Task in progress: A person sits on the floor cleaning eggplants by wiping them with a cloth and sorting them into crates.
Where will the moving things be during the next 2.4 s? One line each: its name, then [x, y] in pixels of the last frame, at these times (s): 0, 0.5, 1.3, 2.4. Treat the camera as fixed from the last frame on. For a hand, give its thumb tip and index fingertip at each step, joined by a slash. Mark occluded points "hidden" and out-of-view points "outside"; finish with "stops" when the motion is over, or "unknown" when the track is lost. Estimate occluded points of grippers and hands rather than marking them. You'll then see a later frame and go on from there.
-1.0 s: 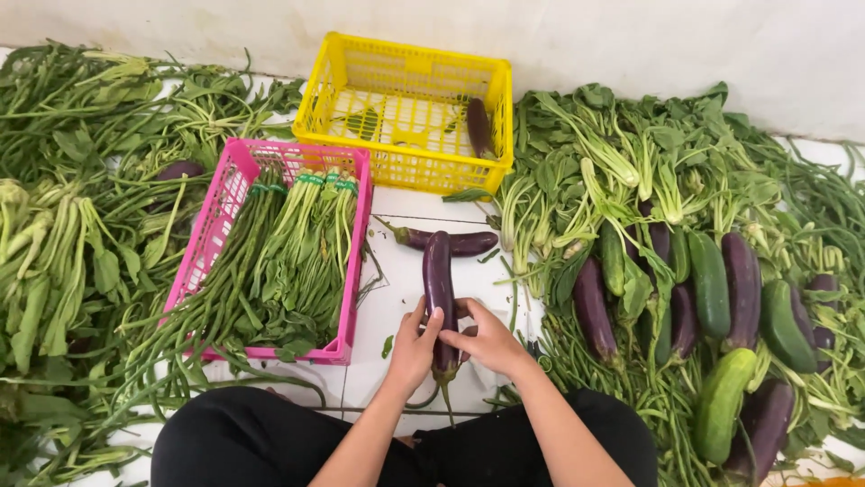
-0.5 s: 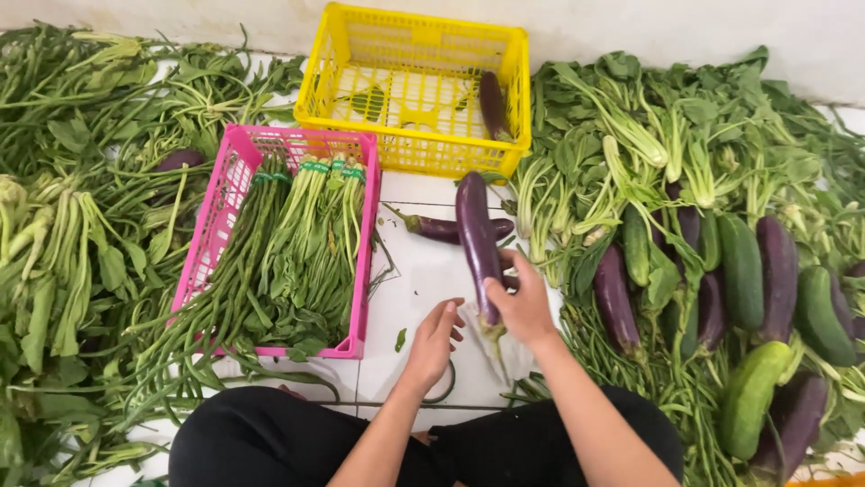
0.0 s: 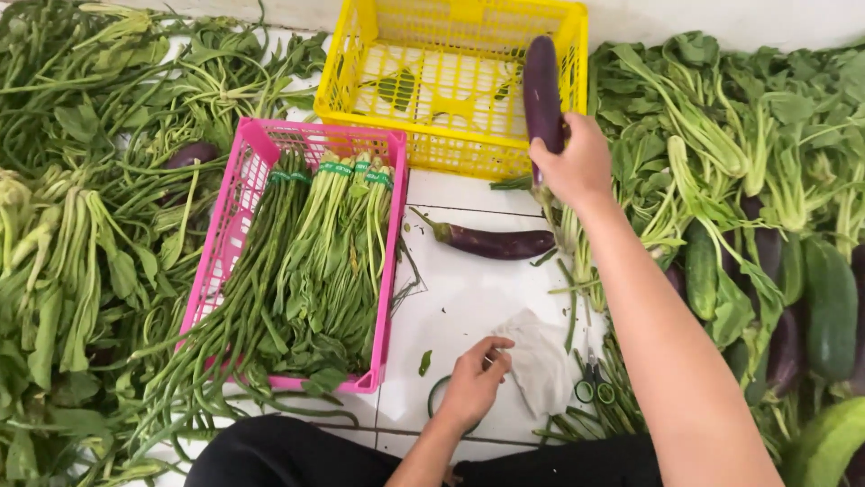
long purple eggplant: [543, 111] [517, 70] [504, 99] [570, 178]
left hand: [505, 362]/[514, 350] [507, 369]/[517, 359] [498, 362]/[509, 352] [543, 427]/[568, 412]
right hand: [537, 145]/[562, 121] [506, 91]/[519, 88] [513, 88]/[520, 91] [537, 356]/[537, 331]

